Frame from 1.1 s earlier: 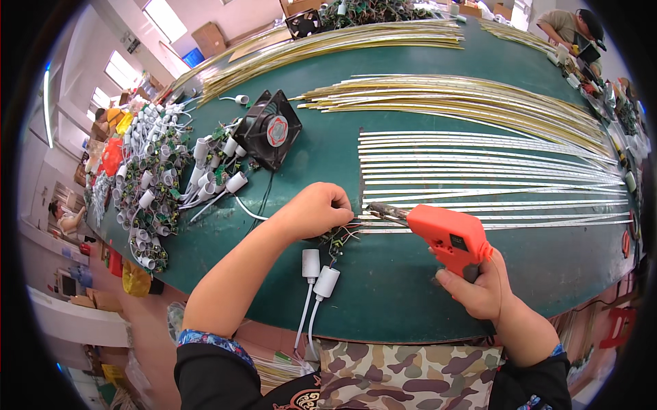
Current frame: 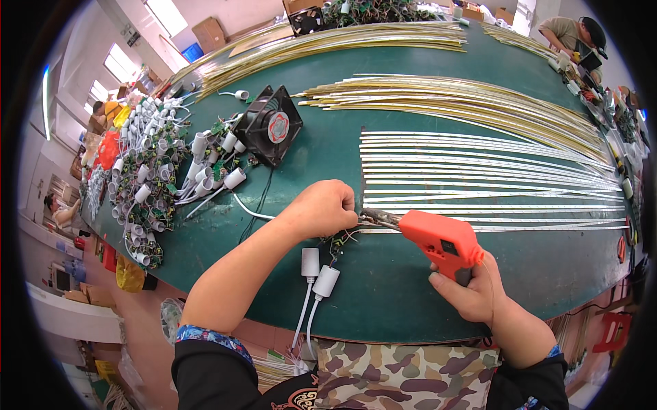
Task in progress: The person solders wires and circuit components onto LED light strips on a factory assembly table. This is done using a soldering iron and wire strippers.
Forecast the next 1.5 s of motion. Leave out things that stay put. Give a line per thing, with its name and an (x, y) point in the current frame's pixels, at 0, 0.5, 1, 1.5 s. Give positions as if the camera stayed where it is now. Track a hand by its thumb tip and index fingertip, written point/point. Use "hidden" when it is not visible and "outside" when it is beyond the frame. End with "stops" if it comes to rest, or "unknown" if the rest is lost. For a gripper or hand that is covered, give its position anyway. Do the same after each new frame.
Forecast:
orange soldering gun: (440, 241) (446, 238) (453, 234) (456, 231)
small green circuit board with wires: (353, 219) (350, 220) (336, 209) (334, 218)
left hand: (347, 219)/(341, 216) (346, 219)/(340, 216) (341, 221)/(339, 214) (345, 236)/(347, 229)
right hand: (436, 279)/(438, 253) (441, 278)/(443, 251) (448, 276)/(451, 245) (450, 274)/(453, 248)

